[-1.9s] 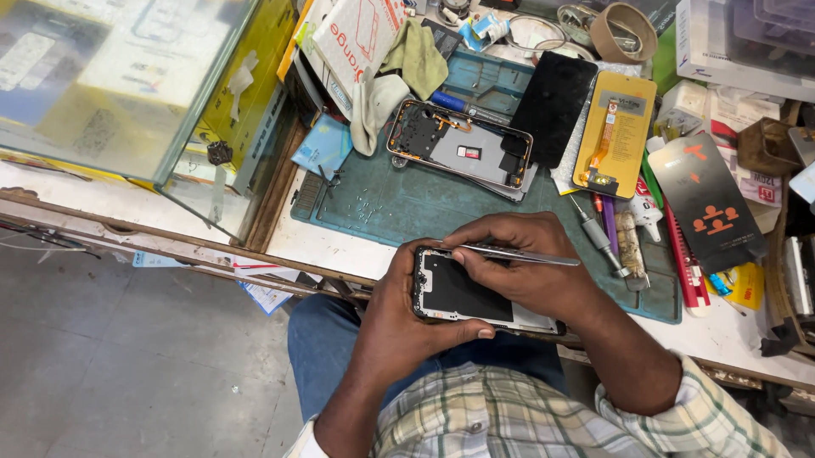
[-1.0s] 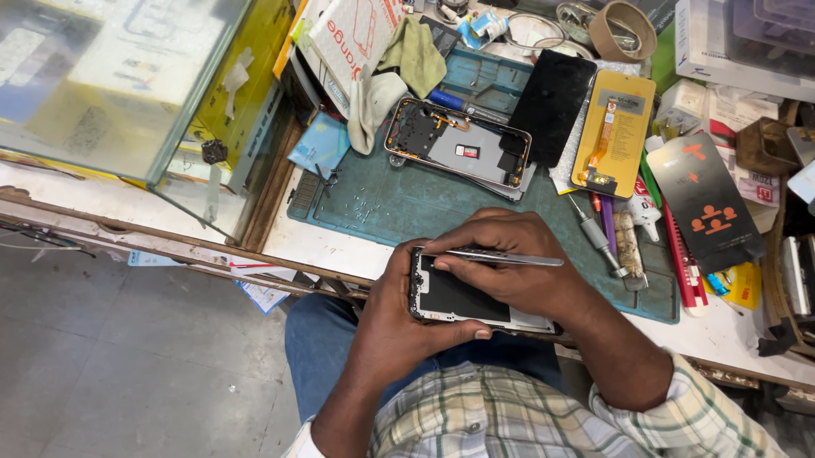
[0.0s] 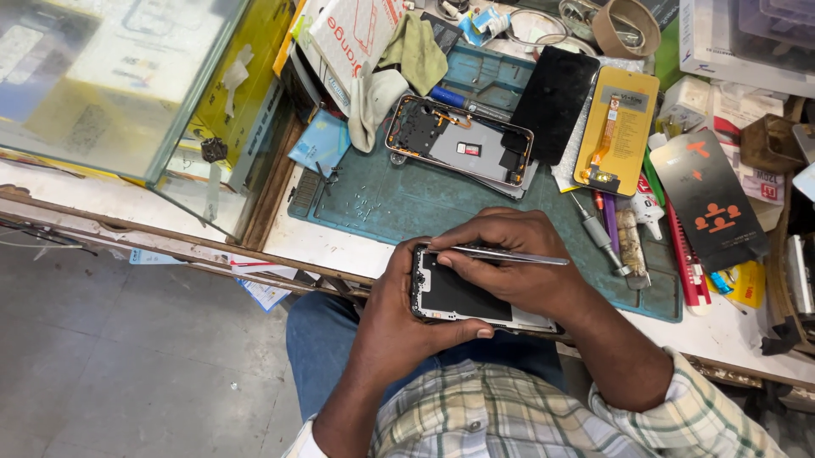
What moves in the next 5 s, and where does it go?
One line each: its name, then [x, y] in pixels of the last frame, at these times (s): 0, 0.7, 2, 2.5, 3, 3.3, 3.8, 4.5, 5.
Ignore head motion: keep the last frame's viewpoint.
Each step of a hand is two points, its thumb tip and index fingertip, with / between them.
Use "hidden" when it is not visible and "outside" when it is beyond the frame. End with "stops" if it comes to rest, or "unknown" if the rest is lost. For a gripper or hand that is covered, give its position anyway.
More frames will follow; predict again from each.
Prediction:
black and silver phone frame: [485, 290] [486, 288] [442, 292] [443, 296] [440, 292] [453, 291] [469, 318] [447, 308] [451, 300]
metal tweezers: [500, 253] [571, 252] [623, 308] [638, 302] [609, 310] [596, 287] [590, 263] [615, 288] [623, 291]
left hand: [491, 334]/[440, 247] [490, 334]/[443, 243] [470, 334]/[392, 259] [477, 343]/[397, 279] [478, 347]/[384, 286] [499, 366]/[407, 286] [386, 267]/[492, 260] [379, 264]/[472, 250] [387, 271]/[466, 254]
right hand: [446, 261]/[440, 245] [505, 235]/[493, 221] [571, 275]/[560, 267] [595, 270]/[582, 259] [564, 282]/[546, 278] [535, 267]/[543, 263] [521, 264]/[537, 253] [557, 274]/[564, 258] [589, 269]/[572, 250]

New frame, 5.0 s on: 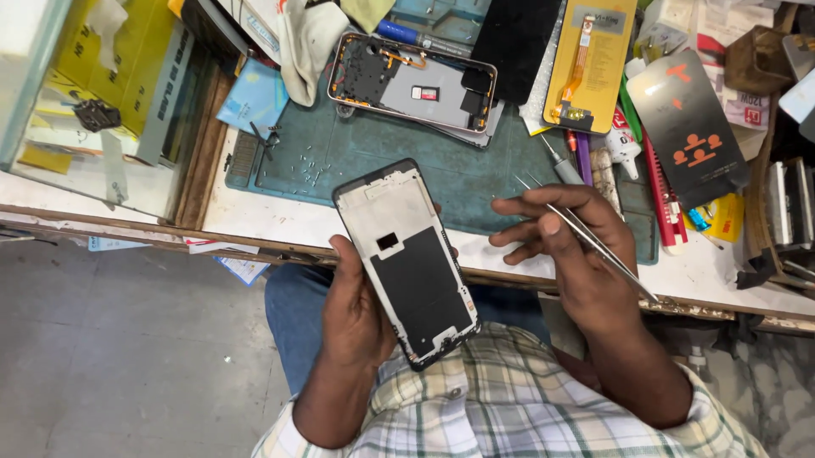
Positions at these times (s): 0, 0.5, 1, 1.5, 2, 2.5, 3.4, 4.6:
black and silver phone frame: [406, 263] [397, 246] [409, 236] [417, 255] [430, 271] [422, 259] [422, 252] [419, 253]
metal tweezers: [587, 239] [580, 251] [581, 248] [573, 254] [554, 274] [561, 263] [544, 275] [562, 266]
left hand: [331, 238]/[421, 212] [331, 233]/[386, 184] [384, 265]/[316, 185] [406, 307]/[324, 204] [441, 333]/[348, 224] [421, 310]/[335, 206] [418, 295]/[334, 198] [413, 302]/[329, 200]
right hand: [550, 218]/[535, 198] [542, 236]/[516, 202] [532, 240]/[535, 220] [520, 248]/[522, 235] [512, 254]/[516, 241] [511, 248]/[516, 236] [500, 256]/[501, 237] [515, 246]/[520, 239]

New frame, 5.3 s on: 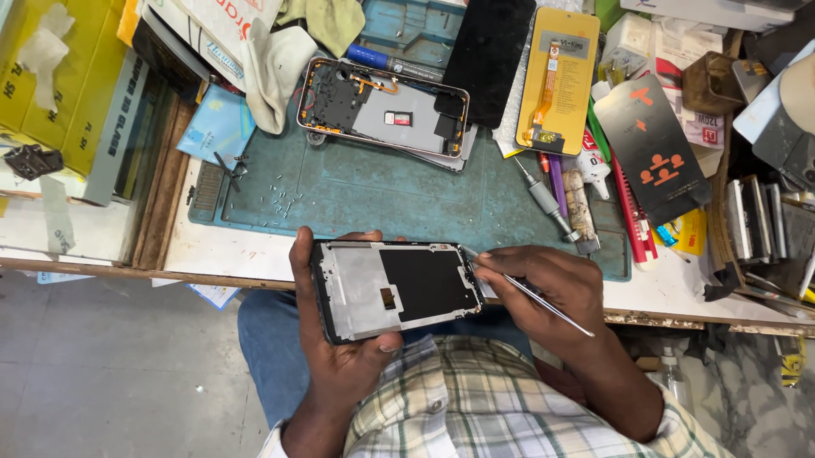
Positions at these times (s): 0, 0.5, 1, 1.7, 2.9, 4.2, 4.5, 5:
metal tweezers: [528, 293] [535, 288] [539, 289] [530, 293] [559, 277] [556, 262] [546, 270] [540, 285]
left hand: [390, 341]/[301, 232] [390, 340]/[298, 233] [388, 340]/[296, 232] [385, 332]/[300, 227] [381, 324]/[290, 223] [392, 344]/[323, 227] [398, 341]/[329, 234] [404, 345]/[333, 237]
right hand: [484, 275]/[489, 264] [489, 271]/[492, 260] [492, 271]/[497, 260] [490, 274]/[492, 259] [517, 249]/[521, 233] [501, 253]/[495, 230] [493, 265]/[496, 256] [489, 270]/[496, 264]

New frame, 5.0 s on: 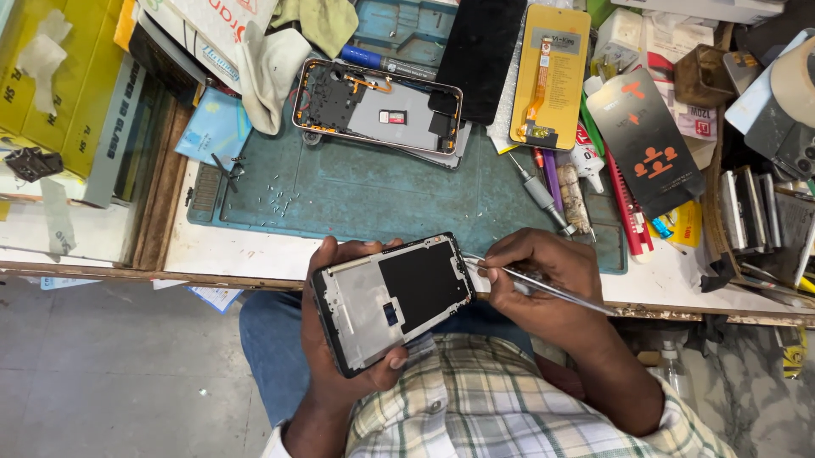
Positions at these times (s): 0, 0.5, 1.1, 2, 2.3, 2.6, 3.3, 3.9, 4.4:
metal tweezers: [539, 285] [529, 289] [537, 286] [535, 284] [529, 280] [534, 284] [521, 276] [548, 266] [576, 267]
left hand: [403, 347]/[331, 240] [404, 352]/[335, 238] [402, 347]/[335, 236] [398, 338]/[330, 234] [398, 340]/[330, 233] [397, 341]/[329, 233] [396, 339]/[330, 229] [391, 337]/[325, 227] [390, 336]/[325, 226]
right hand: [488, 271]/[495, 264] [477, 272]/[488, 261] [486, 271]/[493, 263] [486, 269]/[491, 257] [484, 266]/[490, 251] [486, 267]/[492, 260] [478, 258]/[483, 244] [503, 246]/[507, 229] [533, 234]/[542, 219]

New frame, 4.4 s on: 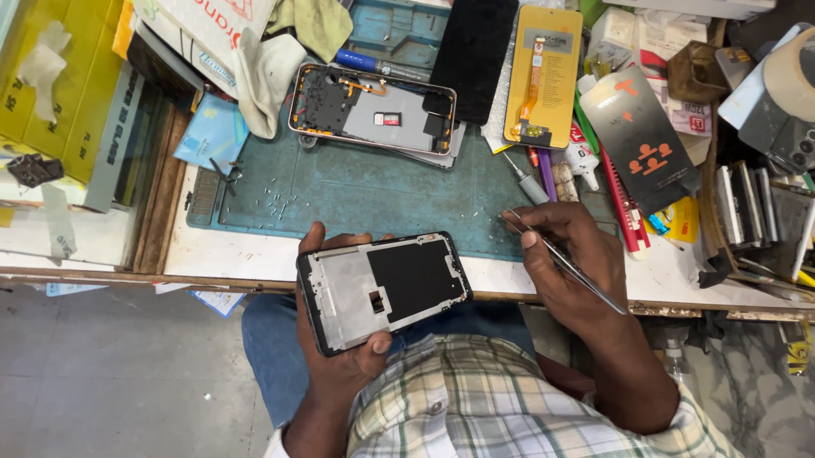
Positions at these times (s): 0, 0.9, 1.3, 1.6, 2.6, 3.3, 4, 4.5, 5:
black and silver phone frame: [382, 290] [384, 289] [385, 288] [383, 286] [381, 265] [376, 257] [389, 212] [378, 214] [366, 215]
metal tweezers: [568, 265] [550, 292] [573, 316] [609, 322] [532, 250] [491, 246] [508, 207] [498, 209] [489, 209]
left hand: [382, 334]/[319, 228] [383, 337]/[317, 229] [383, 335]/[318, 228] [379, 333]/[318, 229] [356, 290]/[280, 218] [336, 270]/[286, 200] [370, 214]/[324, 135] [379, 195]/[317, 140] [366, 188]/[309, 139]
right hand: [525, 233]/[535, 218] [513, 260]/[510, 222] [535, 281]/[529, 241] [554, 291]/[544, 264] [490, 252]/[487, 228] [446, 250]/[436, 233] [466, 204]/[455, 186] [457, 206]/[448, 194] [449, 210]/[439, 195]

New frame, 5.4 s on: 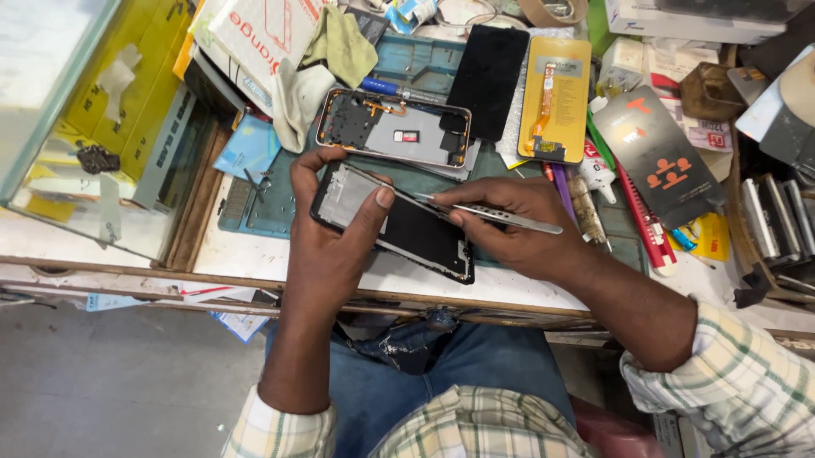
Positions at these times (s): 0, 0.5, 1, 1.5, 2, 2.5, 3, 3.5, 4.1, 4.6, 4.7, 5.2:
black and silver phone frame: [393, 223] [396, 225] [396, 225] [395, 226] [395, 222] [390, 222] [390, 224] [386, 214] [394, 216] [425, 254] [427, 255] [404, 261]
metal tweezers: [493, 214] [500, 217] [503, 218] [558, 190] [566, 186] [548, 200] [552, 221] [566, 200] [557, 185] [574, 185] [570, 186] [586, 170]
left hand: [386, 192]/[344, 157] [387, 194]/[344, 155] [387, 195]/[344, 155] [387, 195]/[343, 155] [387, 196]/[343, 155] [375, 194]/[334, 154] [376, 194]/[333, 154] [379, 218]/[309, 157] [354, 252]/[292, 147] [356, 163]/[458, 187] [389, 177]/[466, 199] [390, 190]/[451, 173]
right hand: [458, 221]/[445, 202] [462, 223]/[451, 206] [466, 220]/[455, 201] [506, 183]/[519, 175] [524, 176]/[522, 170] [508, 190]/[503, 176] [518, 205]/[503, 180] [514, 192]/[496, 188] [491, 195]/[501, 179] [516, 194]/[533, 178] [509, 194]/[525, 179] [544, 158]/[523, 131]

